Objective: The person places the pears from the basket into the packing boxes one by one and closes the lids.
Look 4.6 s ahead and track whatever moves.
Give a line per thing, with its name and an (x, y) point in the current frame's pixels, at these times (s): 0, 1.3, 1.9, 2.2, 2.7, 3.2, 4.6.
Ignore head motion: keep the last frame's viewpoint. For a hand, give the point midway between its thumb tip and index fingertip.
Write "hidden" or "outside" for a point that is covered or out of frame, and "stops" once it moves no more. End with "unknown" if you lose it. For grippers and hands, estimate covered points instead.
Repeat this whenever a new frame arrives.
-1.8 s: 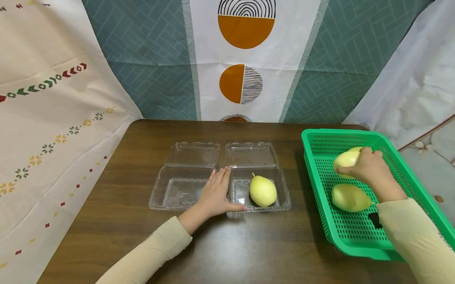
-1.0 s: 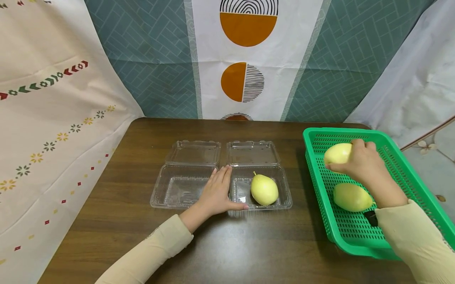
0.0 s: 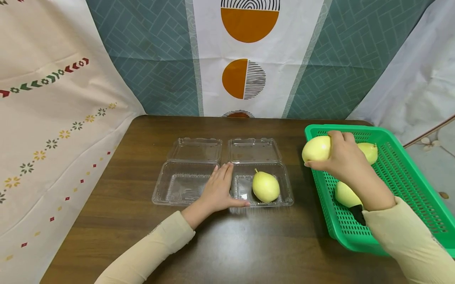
yellow pear: (318, 151) (266, 174) (255, 180) (249, 182) (246, 185) stops
yellow pear with stem: (266, 187) (266, 187) (266, 187) (266, 187) (272, 185) (274, 177) (273, 183)
right hand: (316, 150) (264, 174) (251, 180) (245, 182) (241, 184) stops

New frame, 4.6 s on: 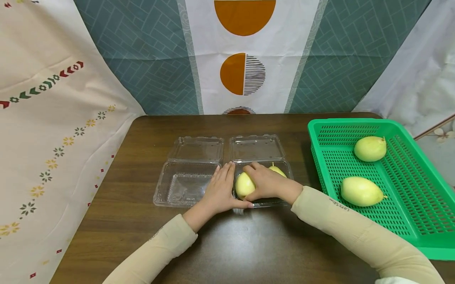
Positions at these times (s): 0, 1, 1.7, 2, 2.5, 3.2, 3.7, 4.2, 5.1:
right hand: (241, 186) (239, 181) (245, 167) (253, 160) (262, 149) (277, 138) (284, 137) stops

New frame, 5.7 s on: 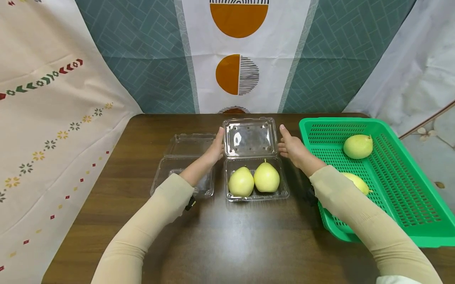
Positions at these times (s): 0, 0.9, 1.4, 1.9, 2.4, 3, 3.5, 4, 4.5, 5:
clear plastic clamshell box: (255, 163) (254, 160) (254, 160) (255, 161) (255, 162) (254, 166) (255, 169) (255, 172) (255, 175) (256, 178)
right hand: (280, 132) (280, 127) (279, 127) (282, 128) (284, 130) (286, 136) (285, 141) (285, 149) unknown

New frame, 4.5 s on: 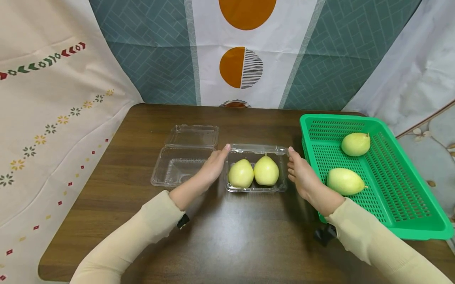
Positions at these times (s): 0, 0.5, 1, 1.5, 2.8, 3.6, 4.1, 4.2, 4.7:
left hand: (224, 149) (224, 158) (224, 167) (226, 177) (228, 189) (226, 189) (228, 188) (229, 187) (233, 180)

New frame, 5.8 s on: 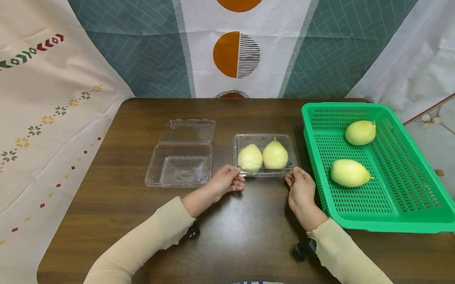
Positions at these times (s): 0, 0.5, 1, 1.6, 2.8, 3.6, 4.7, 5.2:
clear plastic clamshell box: (183, 155) (183, 155) (183, 155) (183, 155) (188, 154) (199, 152) stops
left hand: (239, 172) (236, 175) (224, 171) (186, 163) (166, 170) (177, 165) stops
right hand: (293, 168) (298, 162) (284, 158) (230, 158) (205, 171) (214, 167) (233, 151) (283, 106)

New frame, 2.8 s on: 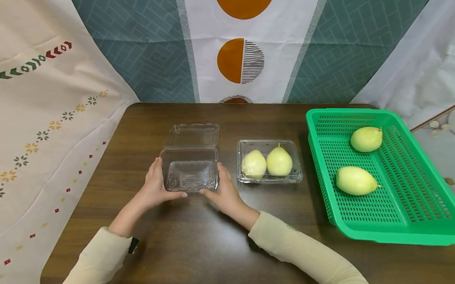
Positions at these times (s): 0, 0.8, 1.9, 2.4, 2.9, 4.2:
clear plastic clamshell box: (191, 159) (203, 157) stops
left hand: (169, 175) (181, 171) stops
right hand: (208, 176) (218, 172) (236, 158) (288, 113) (328, 91) (369, 112)

